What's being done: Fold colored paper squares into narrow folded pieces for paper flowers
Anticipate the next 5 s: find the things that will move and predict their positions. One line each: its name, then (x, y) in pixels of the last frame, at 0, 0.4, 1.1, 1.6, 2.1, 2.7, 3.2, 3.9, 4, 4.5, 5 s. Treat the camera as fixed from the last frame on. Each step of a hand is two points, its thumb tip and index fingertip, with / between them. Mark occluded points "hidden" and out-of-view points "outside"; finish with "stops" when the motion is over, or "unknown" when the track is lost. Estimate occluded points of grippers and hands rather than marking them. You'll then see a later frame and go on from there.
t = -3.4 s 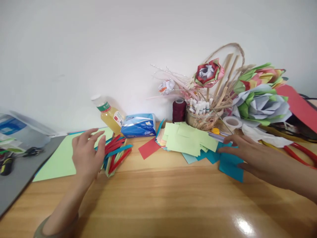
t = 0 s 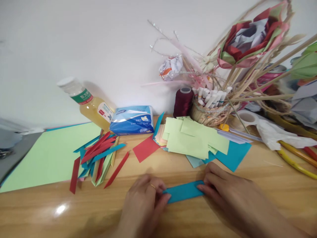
teal paper sheet: (184, 192) (184, 192) (184, 191) (181, 191) (180, 191) (176, 180) (176, 180) (177, 181) (176, 181) (217, 191) (230, 203)
left hand: (161, 191)/(163, 191) (161, 190)/(162, 193) (159, 187)/(164, 191) (166, 188)/(174, 189) (162, 212)/(170, 192) (173, 204)/(182, 187) (162, 202)/(168, 188) (149, 202)/(161, 187) (148, 203)/(160, 188) (153, 201)/(160, 195) (167, 202)/(173, 199)
right hand: (200, 183)/(208, 188) (199, 183)/(207, 188) (200, 183)/(206, 188) (195, 204)/(185, 184) (199, 223)/(186, 195) outside/(193, 181) outside/(198, 179) (220, 237)/(193, 197) (220, 236)/(194, 196) (207, 190)/(195, 177) (235, 195)/(232, 194)

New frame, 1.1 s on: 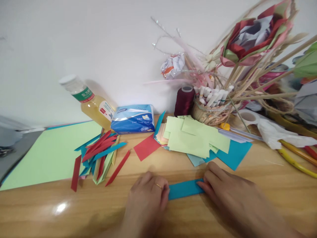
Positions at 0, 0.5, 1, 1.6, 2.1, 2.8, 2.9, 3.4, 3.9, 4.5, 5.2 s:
teal paper sheet: (185, 189) (182, 190) (181, 189) (177, 178) (177, 179) (178, 179) (177, 179) (218, 189) (230, 201) (192, 210) (177, 184)
left hand: (160, 186)/(165, 190) (167, 187)/(174, 188) (163, 210)/(171, 190) (174, 202)/(183, 185) (162, 200)/(169, 186) (151, 200)/(161, 186) (149, 202)/(161, 186) (154, 199)/(162, 193) (168, 200)/(174, 197) (172, 204)/(177, 201) (176, 207)/(152, 150)
right hand: (201, 181)/(207, 186) (196, 202)/(186, 183) (200, 221)/(187, 193) outside/(194, 180) outside/(199, 178) (221, 235)/(194, 195) (221, 233)/(195, 194) (207, 188)/(196, 176) (236, 193)/(233, 192) (201, 216)/(188, 209) (188, 196)/(192, 215)

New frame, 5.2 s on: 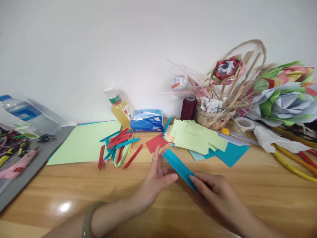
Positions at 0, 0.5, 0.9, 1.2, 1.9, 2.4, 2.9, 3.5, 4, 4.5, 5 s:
teal paper sheet: (180, 168) (185, 181) (183, 171) (182, 169) (184, 170) (184, 171) (184, 171) (185, 170) (187, 169) (180, 188) (186, 206)
left hand: (178, 176)/(161, 143) (179, 186)/(171, 152) (170, 177)/(170, 154) (169, 174)/(175, 168) (172, 178)/(175, 184) (172, 183)/(176, 187) (174, 185)/(177, 186) (175, 183)/(173, 186) (171, 183)/(172, 188) (173, 186)/(174, 174) (181, 186)/(174, 180)
right hand: (188, 176)/(191, 195) (194, 208)/(173, 199) (201, 181)/(188, 176) (197, 176)/(187, 172) (186, 181)/(185, 187) (186, 178)/(187, 184) (186, 176)/(188, 184) (187, 177)/(187, 183) (198, 185)/(184, 182) (182, 215)/(172, 212) (185, 180)/(184, 178)

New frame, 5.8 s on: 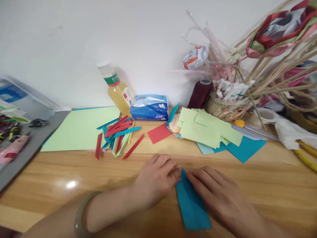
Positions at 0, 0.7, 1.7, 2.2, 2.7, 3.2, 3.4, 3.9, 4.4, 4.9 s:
teal paper sheet: (191, 202) (190, 202) (191, 201) (190, 183) (191, 169) (190, 168) (190, 168) (191, 168) (194, 177) (201, 198)
left hand: (180, 172)/(179, 171) (180, 171)/(182, 167) (176, 172)/(185, 169) (182, 183)/(184, 180) (180, 192)/(176, 196) (181, 190)/(185, 187) (184, 192)/(185, 186) (184, 190)/(185, 187) (177, 177)/(181, 173) (182, 190)/(188, 185)
right hand: (201, 186)/(187, 177) (203, 187)/(187, 177) (212, 186)/(198, 190) (198, 194)/(200, 206) (197, 183)/(194, 187) (196, 179)/(197, 186) (195, 179)/(197, 185) (197, 178)/(197, 178) (201, 202)/(184, 194) (199, 174)/(196, 169)

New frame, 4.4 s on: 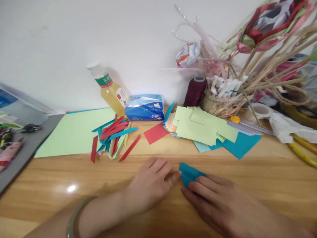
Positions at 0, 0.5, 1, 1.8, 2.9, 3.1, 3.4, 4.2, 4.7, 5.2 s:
teal paper sheet: (191, 176) (199, 197) (198, 199) (197, 201) (198, 199) (192, 175) (188, 167) stops
left hand: (174, 177)/(178, 173) (179, 190)/(185, 184) (180, 188)/(185, 184) (176, 187)/(184, 181) (175, 188)/(187, 179) (173, 179)/(179, 169) (176, 175)/(178, 170) (173, 172)/(176, 178) (179, 171)/(178, 175) (180, 171)/(178, 175)
right hand: (198, 201)/(181, 194) (195, 172)/(192, 168) (201, 177)/(190, 172) (202, 186)/(191, 180) (210, 187)/(201, 188) (222, 178)/(214, 178) (206, 176)/(197, 173) (204, 171)/(197, 173) (201, 166)/(201, 174) (201, 167)/(202, 173)

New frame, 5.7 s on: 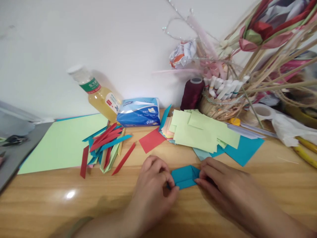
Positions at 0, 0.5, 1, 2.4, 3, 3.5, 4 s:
teal paper sheet: (185, 177) (185, 177) (185, 178) (186, 178) (184, 181) (183, 182) (183, 184)
left hand: (172, 184)/(173, 189) (176, 190)/(173, 190) (174, 186)/(173, 190) (181, 192)/(188, 188) (172, 199)/(180, 194) (171, 196)/(177, 188) (163, 180)/(169, 173)
right hand: (200, 177)/(203, 182) (199, 175)/(204, 182) (200, 175)/(204, 182) (200, 175)/(207, 180) (204, 175)/(205, 178) (207, 197)/(193, 189) unknown

